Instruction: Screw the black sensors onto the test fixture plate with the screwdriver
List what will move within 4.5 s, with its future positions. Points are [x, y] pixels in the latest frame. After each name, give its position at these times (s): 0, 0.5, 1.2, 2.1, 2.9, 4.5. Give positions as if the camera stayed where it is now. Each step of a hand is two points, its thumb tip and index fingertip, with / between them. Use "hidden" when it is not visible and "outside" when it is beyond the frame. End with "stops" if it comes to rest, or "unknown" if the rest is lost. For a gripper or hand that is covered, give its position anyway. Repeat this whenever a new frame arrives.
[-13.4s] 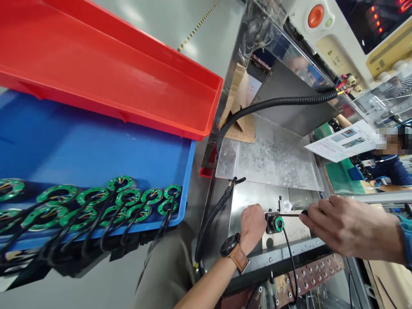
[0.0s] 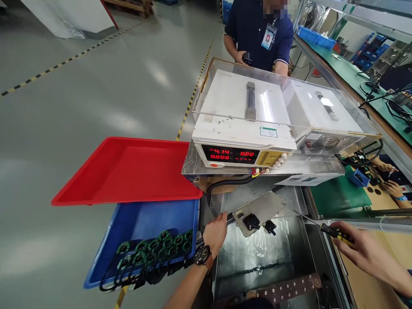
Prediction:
black and yellow screwdriver: [325, 228] [291, 226] [278, 243] [275, 246] [274, 234] [275, 214]
metal test fixture plate with mounting bar: [257, 213] [257, 212] [254, 212] [254, 212] [255, 203] [256, 203]
left hand: [222, 226]/[226, 221] [223, 215]/[226, 211] [223, 215]/[225, 214] [222, 216]/[225, 215] [225, 210]/[229, 211] [235, 210]/[232, 209]
right hand: [336, 240]/[330, 229] [297, 228]/[290, 221] [279, 240]/[273, 235] [280, 248]/[270, 239] [273, 237]/[267, 226] [268, 211]/[270, 210]

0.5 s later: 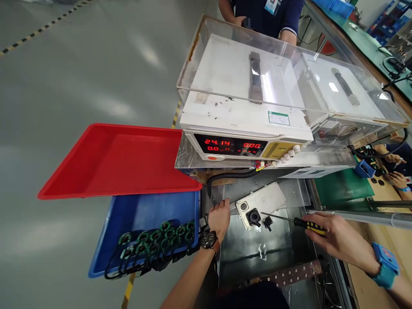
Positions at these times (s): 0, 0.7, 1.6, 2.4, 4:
black and yellow screwdriver: [297, 221] [283, 237] [280, 240] [278, 228] [280, 208]
metal test fixture plate with mounting bar: [260, 205] [257, 205] [257, 205] [258, 196] [259, 195]
left hand: [225, 208]/[227, 204] [224, 208]/[227, 207] [223, 209]/[227, 208] [227, 203]/[230, 203] [237, 202]/[233, 200]
right hand: [309, 230]/[301, 220] [288, 240]/[280, 233] [288, 248]/[276, 237] [280, 236]/[273, 223] [274, 207]/[276, 206]

